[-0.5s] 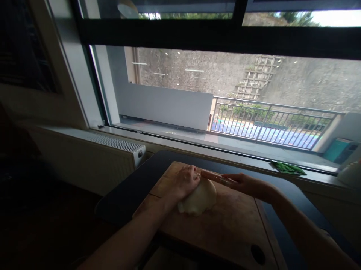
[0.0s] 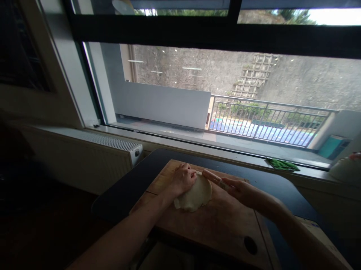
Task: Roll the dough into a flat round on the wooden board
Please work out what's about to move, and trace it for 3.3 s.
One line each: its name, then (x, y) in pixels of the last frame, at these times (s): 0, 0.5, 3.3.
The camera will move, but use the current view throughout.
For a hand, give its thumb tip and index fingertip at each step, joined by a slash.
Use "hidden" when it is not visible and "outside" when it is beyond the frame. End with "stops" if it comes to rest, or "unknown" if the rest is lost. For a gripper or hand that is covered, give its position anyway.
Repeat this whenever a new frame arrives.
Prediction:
wooden rolling pin: (225, 184) hidden (233, 227)
left hand: (194, 175)/(196, 174) (193, 175)/(193, 171) (210, 196)/(207, 178)

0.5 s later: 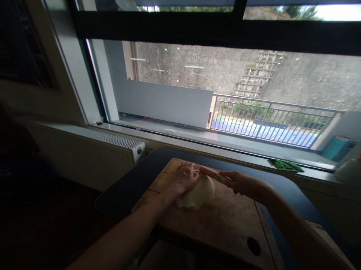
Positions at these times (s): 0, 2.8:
left hand: (196, 174)/(196, 169) (213, 195)/(210, 177)

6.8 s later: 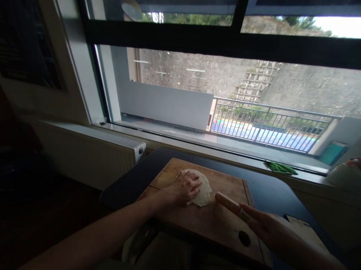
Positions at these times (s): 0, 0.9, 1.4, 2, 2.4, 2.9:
pale dough round: (195, 187) (191, 187) (192, 183) (186, 189) (191, 190) (187, 189)
wooden rolling pin: (245, 214) (235, 215) (233, 204) (230, 194) (239, 206) hidden
left hand: (202, 190)/(205, 187) (203, 178)/(198, 168) (206, 169)/(203, 170) (204, 185)/(207, 181) (203, 186)/(208, 184) (204, 184)/(208, 182)
right hand: (244, 213)/(229, 199) (240, 220)/(224, 200) unknown

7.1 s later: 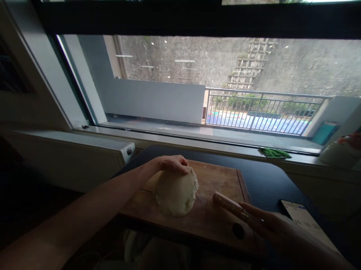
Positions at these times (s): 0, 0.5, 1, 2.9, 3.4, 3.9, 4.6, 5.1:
wooden rolling pin: (219, 206) (224, 203) (228, 201) (216, 189) hidden hidden (224, 208) (224, 205)
left hand: (188, 173)/(188, 173) (184, 176)/(187, 169) (187, 182)/(195, 180) (194, 190)/(193, 169) (194, 190)/(192, 167) (191, 183)/(196, 177) (187, 176)/(182, 169) (182, 167)/(183, 162)

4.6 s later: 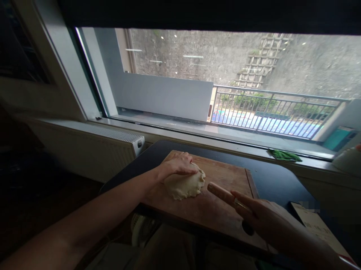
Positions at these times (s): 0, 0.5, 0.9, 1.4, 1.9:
wooden rolling pin: (236, 204) (237, 201) (237, 199) (222, 198) (217, 209)
left hand: (197, 171)/(192, 165) (193, 163)/(193, 158) (198, 177)/(200, 169) (202, 176)/(200, 167) (202, 176)/(200, 168)

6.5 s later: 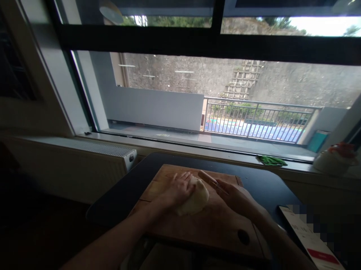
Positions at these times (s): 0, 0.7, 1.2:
left hand: (195, 185)/(194, 176) (202, 169)/(205, 167) (207, 183)/(208, 178)
right hand: (219, 188)/(212, 179) (215, 189)/(209, 182) (230, 202)/(223, 197)

